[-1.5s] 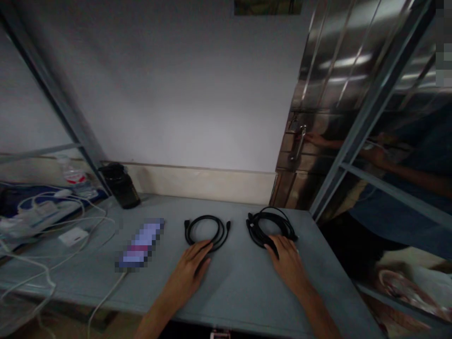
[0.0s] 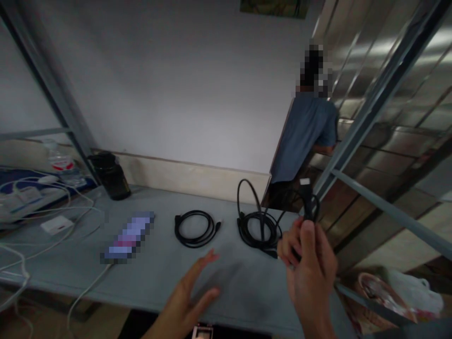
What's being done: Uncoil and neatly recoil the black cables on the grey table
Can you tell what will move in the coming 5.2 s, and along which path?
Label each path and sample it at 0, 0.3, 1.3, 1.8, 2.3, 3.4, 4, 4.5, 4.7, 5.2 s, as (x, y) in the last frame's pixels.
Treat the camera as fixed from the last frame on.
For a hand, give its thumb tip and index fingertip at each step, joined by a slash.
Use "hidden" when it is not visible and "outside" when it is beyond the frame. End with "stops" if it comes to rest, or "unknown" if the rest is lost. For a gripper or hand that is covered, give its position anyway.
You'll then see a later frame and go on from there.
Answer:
black HDMI cable: (284, 213) (215, 270) (233, 277) (244, 282) (239, 257) (197, 221) (193, 224) stops
black HDMI cable: (259, 231) (259, 231) (259, 231) (259, 231) (259, 231) (259, 231) (259, 231) (259, 231) (259, 231) (264, 249)
left hand: (211, 287)/(213, 255) (215, 327)/(216, 281) (155, 281)/(159, 265) (85, 255)/(110, 247) (147, 274)/(159, 260) (192, 213)/(192, 218) (192, 230)/(193, 218) (200, 237)/(204, 229) (201, 237)/(203, 227) (213, 266)/(219, 259)
right hand: (306, 222)/(290, 229) (232, 288)/(226, 270) (368, 315)/(352, 321) unknown

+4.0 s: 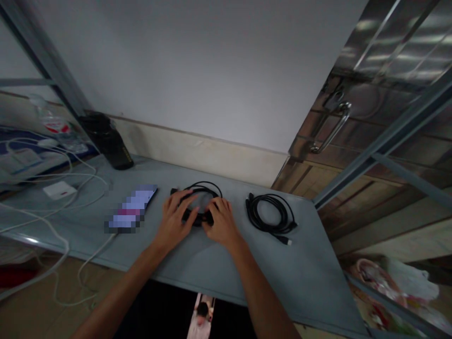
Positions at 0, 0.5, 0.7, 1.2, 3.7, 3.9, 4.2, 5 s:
black HDMI cable: (271, 213) (271, 213) (271, 213) (279, 239) hidden outside (259, 278) (261, 278)
left hand: (196, 209)/(198, 196) (205, 216)/(209, 208) (206, 217)/(209, 207) (219, 248)/(225, 242) (268, 222)/(272, 218) (258, 216)/(267, 211) (166, 180)/(176, 173) (186, 220)/(200, 207)
right hand: (205, 220)/(204, 211) (233, 214)/(243, 199) (257, 224)/(263, 217) (256, 243)/(257, 242) unknown

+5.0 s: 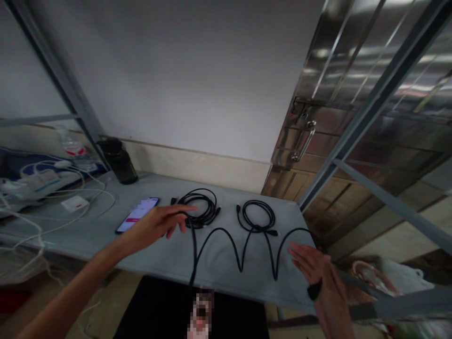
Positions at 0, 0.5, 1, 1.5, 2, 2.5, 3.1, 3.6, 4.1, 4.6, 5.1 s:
black HDMI cable: (242, 256) (230, 262) (231, 269) (240, 246) (241, 247) (202, 200) (193, 206) stops
black HDMI cable: (256, 217) (256, 217) (256, 217) (256, 217) (256, 217) (256, 217) (256, 217) (250, 229) (241, 232) (240, 224) (241, 229)
left hand: (185, 217)/(196, 209) (233, 232)/(242, 226) (228, 290)/(244, 249) (240, 248)/(239, 240) (238, 248)/(234, 256) (198, 220)/(197, 210) (186, 226)/(192, 213) (231, 247)/(234, 240) (225, 227)/(222, 216) (158, 208)/(158, 195) (153, 211)/(152, 198)
right hand: (322, 254)/(301, 249) (247, 244)/(230, 248) (238, 271)/(237, 292) (249, 238)/(258, 256) (265, 233)/(262, 263) (205, 214)/(209, 213) (233, 221)/(237, 211) (239, 240)/(239, 242) (262, 237)/(253, 235) (351, 260)/(334, 256) (364, 271)/(345, 270)

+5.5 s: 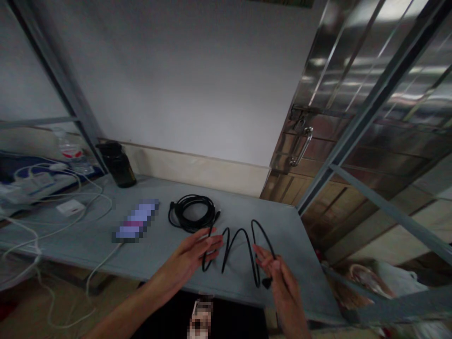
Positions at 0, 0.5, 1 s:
black HDMI cable: (239, 249) (222, 231) (198, 198)
left hand: (212, 239)/(217, 231) (211, 212)/(219, 218) (189, 196)/(188, 201)
right hand: (275, 263)/(261, 267) (213, 262)/(208, 265) (190, 220)/(195, 219)

